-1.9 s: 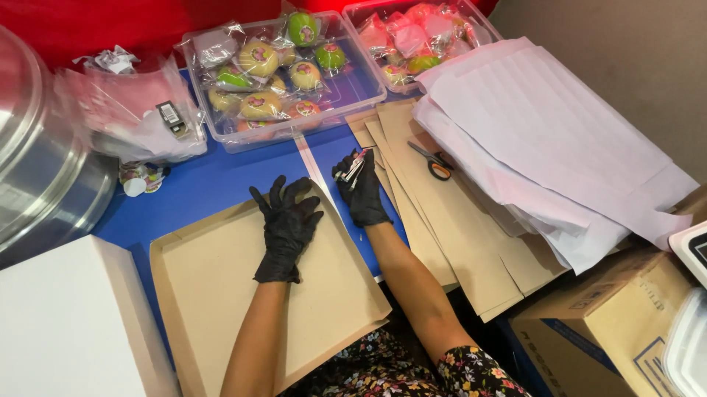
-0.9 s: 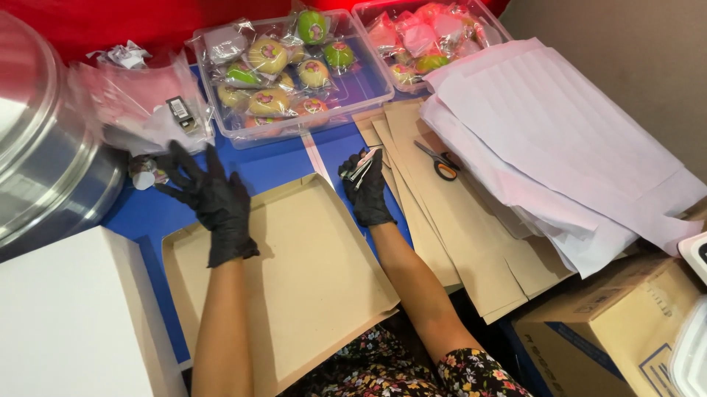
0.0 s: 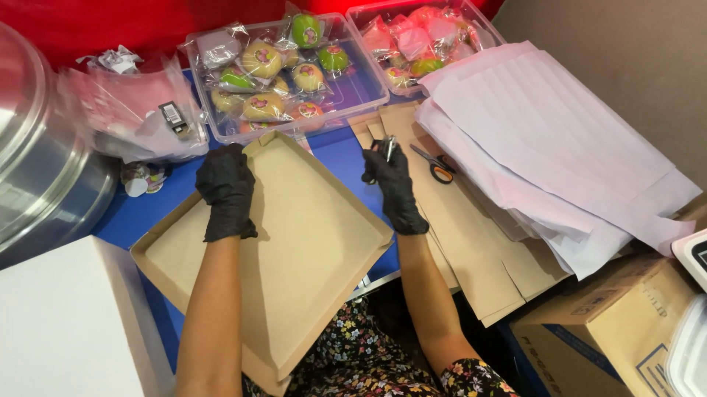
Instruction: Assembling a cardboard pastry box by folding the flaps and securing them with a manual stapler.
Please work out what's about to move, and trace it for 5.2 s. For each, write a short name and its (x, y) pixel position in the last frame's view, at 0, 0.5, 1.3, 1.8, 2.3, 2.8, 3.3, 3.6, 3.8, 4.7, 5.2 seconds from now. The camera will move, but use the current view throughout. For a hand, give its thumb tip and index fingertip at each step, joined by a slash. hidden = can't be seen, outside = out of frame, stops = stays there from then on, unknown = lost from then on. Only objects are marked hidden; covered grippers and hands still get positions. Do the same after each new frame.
shallow cardboard pastry box: (266, 251) (289, 199) (326, 222) (290, 229) (303, 185) (314, 184) (320, 261) (325, 262) (328, 262) (326, 260) (333, 260)
small metal stapler: (386, 151) (392, 155) (358, 140) (340, 132) (328, 73) (264, 67) (262, 177) (257, 189) (252, 195) (252, 189) (260, 216)
left hand: (243, 163)/(238, 161) (187, 137)/(182, 110) (275, 176)/(225, 152) (197, 220)/(173, 221) (221, 248)/(177, 213) (217, 258)/(235, 269) (224, 192)/(217, 176) (234, 185)/(235, 179) (245, 188)/(240, 181) (235, 193)/(235, 184) (241, 196)/(238, 187)
right hand: (363, 147)/(372, 152) (371, 160)/(380, 156) (348, 147)/(357, 130) (332, 146)/(337, 121) (319, 85)/(320, 59) (255, 81)/(248, 48) (264, 188)/(250, 168) (257, 196)/(247, 176) (255, 206)/(242, 189) (249, 200)/(250, 184) (274, 221)/(249, 204)

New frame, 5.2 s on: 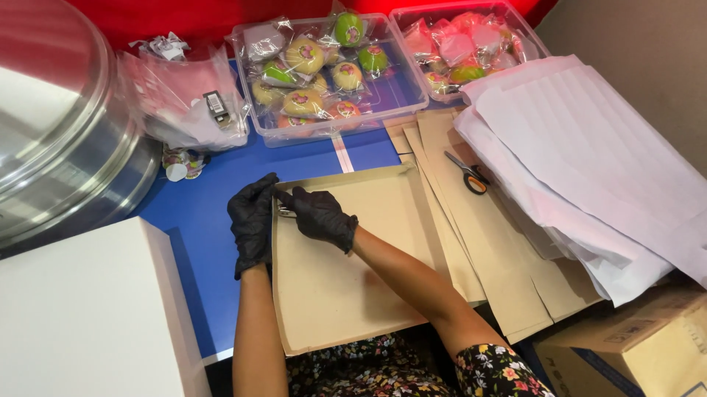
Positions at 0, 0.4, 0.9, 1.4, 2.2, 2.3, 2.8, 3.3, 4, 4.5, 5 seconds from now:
shallow cardboard pastry box: (356, 259) (353, 257) (356, 259) (354, 260) (354, 260) (353, 261) (350, 263) (351, 262) (329, 254) (326, 274) (319, 277)
small metal stapler: (287, 208) (292, 207) (311, 171) (297, 166) (282, 170) (282, 170) (280, 172) (278, 172) (390, 144) (364, 157) (373, 157)
left hand: (271, 187)/(269, 178) (271, 181)/(268, 177) (270, 184)/(234, 156) (271, 184)/(227, 160) (276, 189)/(229, 158) (279, 193)/(234, 157) (288, 196)/(269, 154) (287, 196)/(270, 164) (289, 177)/(297, 162) (344, 171)/(352, 149) (341, 181)/(351, 165)
right hand: (300, 215)/(277, 196) (298, 216)/(292, 203) (311, 154)/(306, 163) (282, 178)/(285, 157) (271, 182)/(270, 173) (271, 181)/(269, 171) (271, 184)/(264, 165) (279, 185)/(271, 171) (381, 135)/(386, 139) (352, 156)/(356, 149) (358, 172)/(363, 158)

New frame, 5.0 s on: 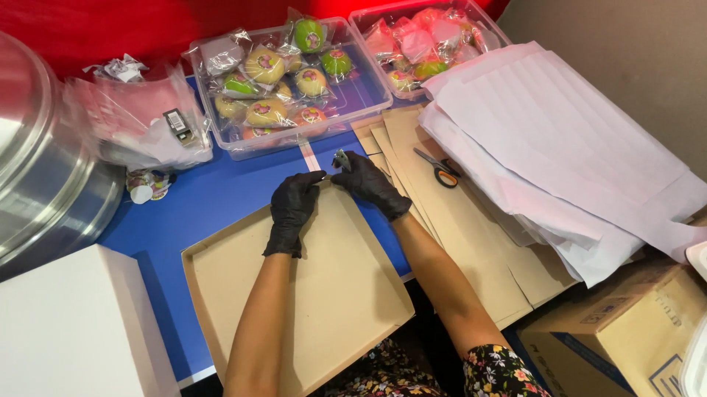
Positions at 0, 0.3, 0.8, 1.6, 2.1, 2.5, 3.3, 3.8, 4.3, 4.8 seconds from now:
shallow cardboard pastry box: (299, 287) (293, 290) (290, 290) (285, 288) (292, 290) (291, 291) stops
small metal stapler: (342, 162) (340, 173) (332, 175) (317, 196) (317, 179) (317, 180) (351, 172) (339, 158) (324, 166) (319, 169)
left hand: (315, 188)/(323, 171) (313, 185)/(316, 175) (315, 183)/(314, 174) (294, 179)/(297, 162) (310, 189)/(310, 167) (309, 190)/(303, 177) (316, 191)/(314, 188) (314, 191)/(311, 187) (312, 191)/(311, 188) (313, 189)/(307, 181)
right hand: (328, 178)/(333, 164) (331, 183)/(332, 171) (323, 188)/(325, 175) (317, 205)/(317, 192) (313, 187)/(314, 176) (314, 185)/(315, 177) (346, 153)/(343, 154) (326, 161)/(327, 153) (309, 183)/(311, 172) (312, 182)/(309, 176)

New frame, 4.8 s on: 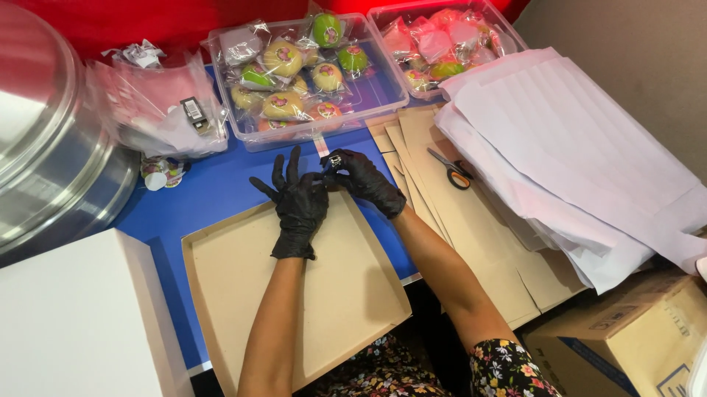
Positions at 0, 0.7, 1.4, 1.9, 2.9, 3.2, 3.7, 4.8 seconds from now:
shallow cardboard pastry box: (296, 289) (295, 285) (295, 286) (296, 287) (292, 284) (299, 275) (323, 246) (319, 232)
small metal stapler: (334, 164) (338, 165) (341, 167) (342, 168) (332, 185) (346, 179) (387, 163) (423, 174)
left hand: (325, 184)/(319, 176) (341, 186)/(325, 167) (337, 184)/(327, 165) (336, 187)/(326, 170) (312, 183)/(308, 181) (296, 189)/(293, 166) (240, 226)/(210, 218) (243, 247)/(225, 223)
right hand: (326, 177)/(323, 171) (326, 179)/(322, 170) (328, 179)/(325, 169) (326, 178)/(327, 174) (328, 199)/(329, 182) (340, 194)/(340, 171) (372, 177)/(379, 161) (404, 184)/(408, 173)

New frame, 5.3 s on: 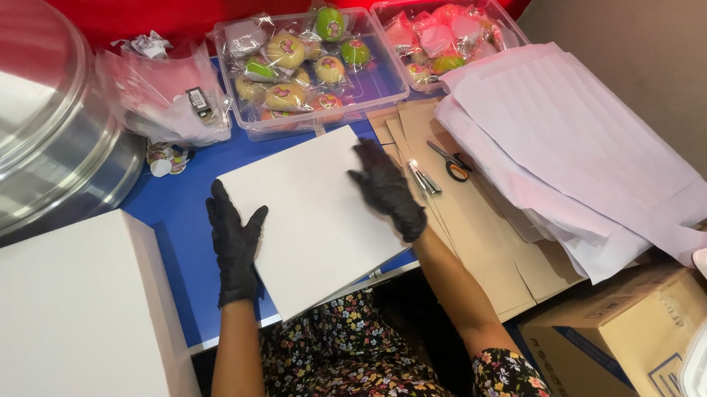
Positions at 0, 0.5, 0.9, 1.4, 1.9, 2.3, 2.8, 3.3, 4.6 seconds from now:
shallow cardboard pastry box: (316, 217) (310, 218) (309, 221) (302, 217) stops
left hand: (267, 210)/(217, 183) (257, 205)/(208, 184) (238, 208)/(204, 184) (286, 281)/(252, 243) (311, 301)/(308, 255) (296, 225)/(277, 190) (278, 177)/(264, 150) (269, 188)/(242, 156) (321, 299)/(313, 243)
right hand: (348, 174)/(351, 147) (314, 176)/(320, 143) (352, 157)/(359, 144) (360, 232)/(368, 198) (343, 282)/(328, 249) (309, 229)/(310, 193) (281, 172)/(273, 150) (327, 169)/(333, 135) (334, 294)/(313, 244)

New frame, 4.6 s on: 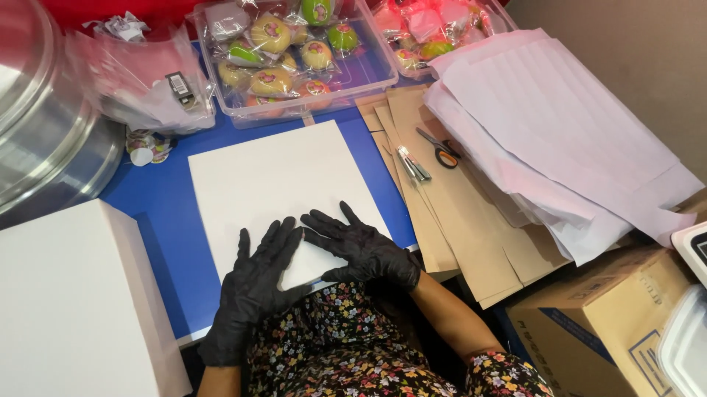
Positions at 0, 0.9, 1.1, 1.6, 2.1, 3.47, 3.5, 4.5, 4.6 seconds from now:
left hand: (310, 287)/(301, 231) (323, 275)/(293, 202) (324, 254)/(287, 191) (270, 181)/(244, 152) (278, 177)/(267, 147) (232, 177)/(210, 151) (228, 174)/(207, 150) (235, 173)/(210, 153) (233, 180)/(210, 154)
right hand: (323, 281)/(301, 232) (304, 230)/(295, 194) (293, 215)/(293, 179) (286, 174)/(293, 139) (270, 174)/(267, 144) (303, 157)/(315, 129) (295, 167)/(302, 136) (240, 165)/(229, 145) (265, 148)/(259, 134)

